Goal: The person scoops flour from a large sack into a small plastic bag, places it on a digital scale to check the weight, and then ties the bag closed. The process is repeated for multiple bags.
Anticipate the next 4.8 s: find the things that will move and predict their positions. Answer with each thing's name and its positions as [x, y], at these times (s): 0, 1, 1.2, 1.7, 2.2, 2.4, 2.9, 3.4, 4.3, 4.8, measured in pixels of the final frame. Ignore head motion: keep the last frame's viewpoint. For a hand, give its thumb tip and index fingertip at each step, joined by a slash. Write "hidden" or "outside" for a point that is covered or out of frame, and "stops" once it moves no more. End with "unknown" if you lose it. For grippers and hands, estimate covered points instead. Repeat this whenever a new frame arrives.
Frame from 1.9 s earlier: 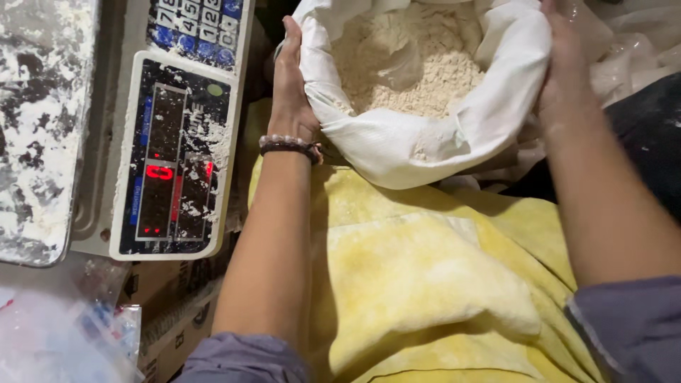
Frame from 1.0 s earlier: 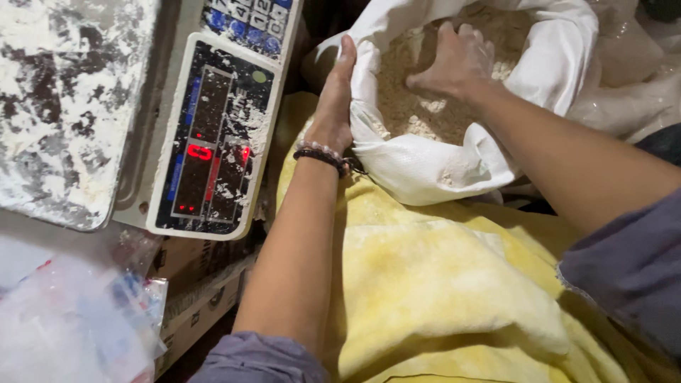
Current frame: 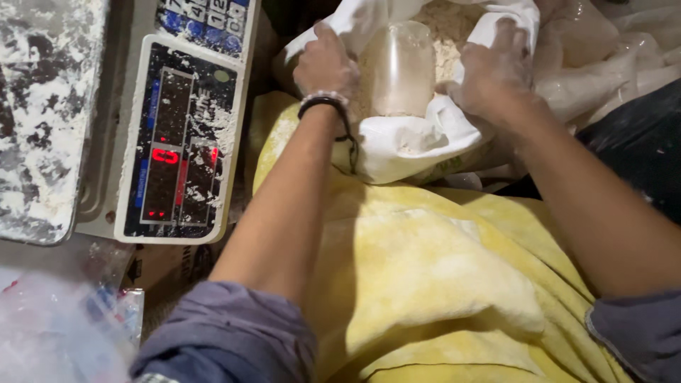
white flour sack: [413, 90] [412, 98] [417, 91] [407, 83] [406, 79] [405, 74] [413, 72] [412, 67] [416, 68] [426, 76]
left hand: [349, 60]/[320, 27] [304, 9]/[321, 19] [355, 47]/[299, 32] [395, 108]/[378, 151] [360, 116]/[384, 121] [366, 106]/[393, 91] [371, 115]/[373, 118] [363, 23]/outside [331, 4]/[326, 6] unknown
right hand: [439, 91]/[467, 59] [517, 66]/[501, 61] [509, 36]/[508, 30] [437, 108]/[431, 106] [464, 117]/[439, 108] [481, 99]/[444, 86] [517, 74]/[490, 71] [456, 69]/outside [529, 31]/[502, 37] [513, 27]/[491, 43]

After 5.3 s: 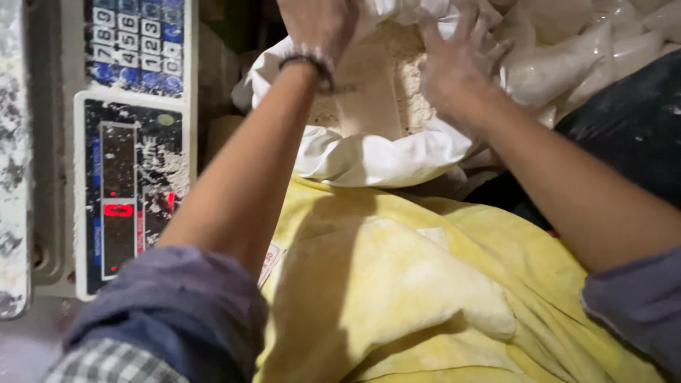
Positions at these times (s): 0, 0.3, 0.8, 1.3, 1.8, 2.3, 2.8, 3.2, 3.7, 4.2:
white flour sack: [378, 94] [378, 92] [381, 86] [371, 93] [369, 94] [363, 101] [355, 109] [352, 111] [346, 127] [326, 173]
left hand: [353, 5]/[345, 14] [331, 63]/[333, 43] [303, 46]/[305, 11] [326, 104]/[311, 50] [322, 111]/[312, 67] [347, 157]/[318, 85] [335, 196]/[295, 139] [254, 255]/[226, 212] [103, 356]/[94, 326] outside/[42, 375]
right hand: [432, 66]/[427, 15] [431, 106]/[450, 19] [442, 131]/[460, 26] [394, 168]/[412, 54] [389, 192]/[394, 83] [380, 186]/[392, 86] [381, 196]/[384, 112] [379, 197]/[375, 131] [370, 199]/[361, 140] [204, 289]/[166, 269]

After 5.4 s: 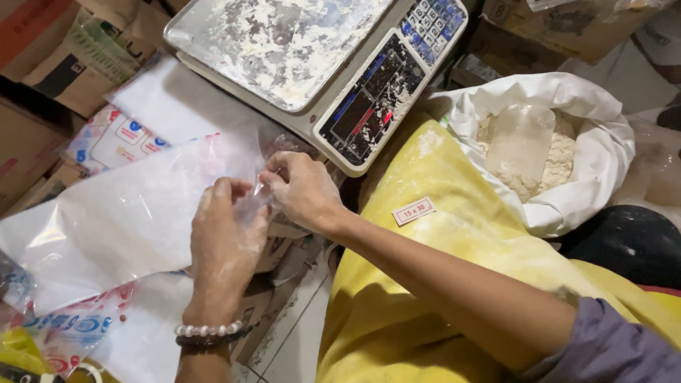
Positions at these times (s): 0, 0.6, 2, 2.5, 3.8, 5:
small clear plastic bag: [149, 218] [150, 209] [199, 199] [247, 176] [383, 121] [611, 161]
left hand: [263, 210]/[247, 190] [264, 210]/[250, 199] [297, 207]/[282, 172] [274, 200]/[265, 193] [289, 207]/[296, 179] [547, 194]/[535, 204]
right hand: [264, 179]/[265, 178] [259, 187]/[283, 195] [284, 185]/[276, 181] [290, 165]/[287, 176] [490, 49]/[471, 60] outside

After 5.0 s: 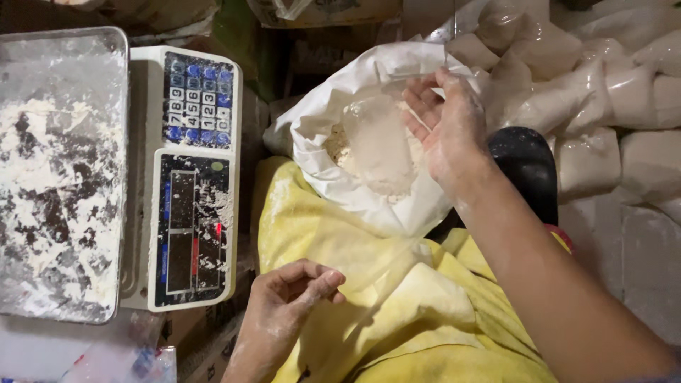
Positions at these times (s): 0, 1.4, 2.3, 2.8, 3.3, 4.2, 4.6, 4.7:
small clear plastic bag: [383, 191] [388, 159] [390, 133] [382, 144] [382, 156] [377, 175] [379, 177] [371, 177]
left hand: [333, 279]/[337, 281] [361, 205]/[366, 211] [363, 151]/[376, 163] [378, 175]/[375, 184] [382, 186]/[367, 202] [375, 202]/[360, 211] [370, 218]/[357, 227] [373, 216]/[362, 224]
right hand: [443, 73]/[432, 81] [396, 99]/[382, 93] [382, 167]/[393, 142] [383, 188]/[385, 178] [386, 203]/[405, 207] [389, 208]/[405, 214] [409, 180]/[414, 178] [394, 197]/[404, 177]

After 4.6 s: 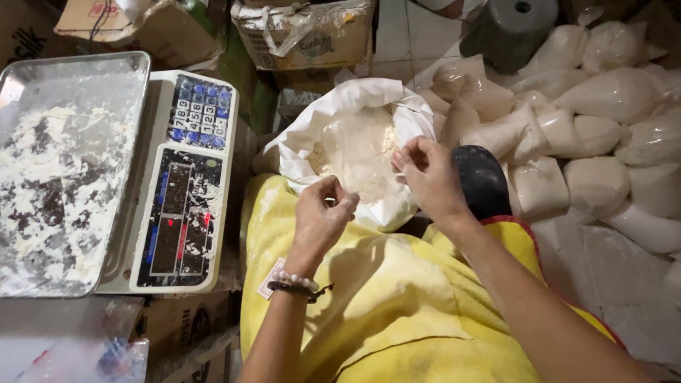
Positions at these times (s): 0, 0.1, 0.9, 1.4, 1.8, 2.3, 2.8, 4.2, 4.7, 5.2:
clear plastic scoop: [351, 147] [351, 147] hidden hidden hidden hidden hidden [334, 152] [336, 146] [345, 141]
small clear plastic bag: [364, 160] [357, 158] [356, 169] [344, 193] [362, 179] [351, 169] [362, 176] [311, 184] stops
left hand: [357, 195]/[346, 205] [359, 192]/[351, 201] [329, 184]/[332, 181] [291, 165]/[285, 193] [294, 170]/[328, 153] [316, 152]/[343, 132] [343, 200]/[318, 146] [284, 198]/[288, 171] [288, 199]/[290, 172] [288, 202]/[290, 176]
right hand: [389, 163]/[393, 161] [377, 175]/[384, 157] [396, 161]/[392, 160] [393, 157]/[374, 167] [401, 157]/[388, 158] [360, 188]/[361, 175] [373, 193]/[384, 156] [324, 182]/[313, 139] [332, 179]/[313, 146] [343, 177]/[334, 144]

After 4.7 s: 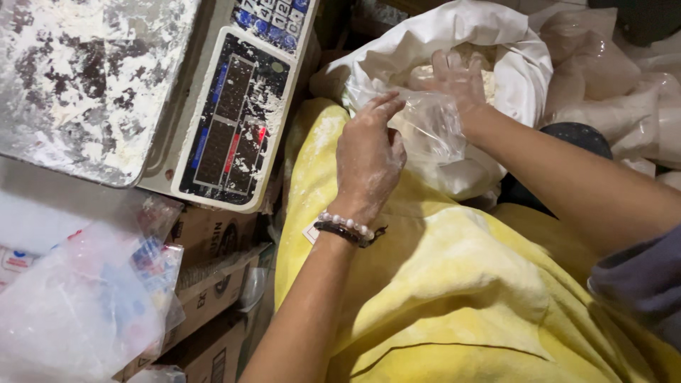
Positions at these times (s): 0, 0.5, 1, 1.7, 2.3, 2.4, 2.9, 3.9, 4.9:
clear plastic scoop: [436, 83] [444, 80] [445, 82] [460, 99] [469, 78] [465, 80] [476, 74] [435, 84] [548, 46]
small clear plastic bag: [424, 126] [422, 129] [422, 128] [423, 128] [420, 129] [419, 130] [425, 129] [433, 127] [456, 98]
left hand: [389, 135]/[402, 102] [389, 139]/[401, 107] [388, 138]/[400, 107] [380, 140]/[393, 110] [386, 141]/[397, 111] [386, 141]/[398, 111] [391, 141]/[399, 107] [403, 142]/[407, 102] [435, 97]/[429, 62]
right hand: [417, 122]/[409, 75] [426, 123]/[427, 79] [431, 117]/[442, 70] [470, 134]/[462, 79] [492, 95]/[479, 61] [469, 102]/[475, 59] [466, 94]/[466, 42] [458, 84]/[473, 69] [634, 5]/[625, 20]

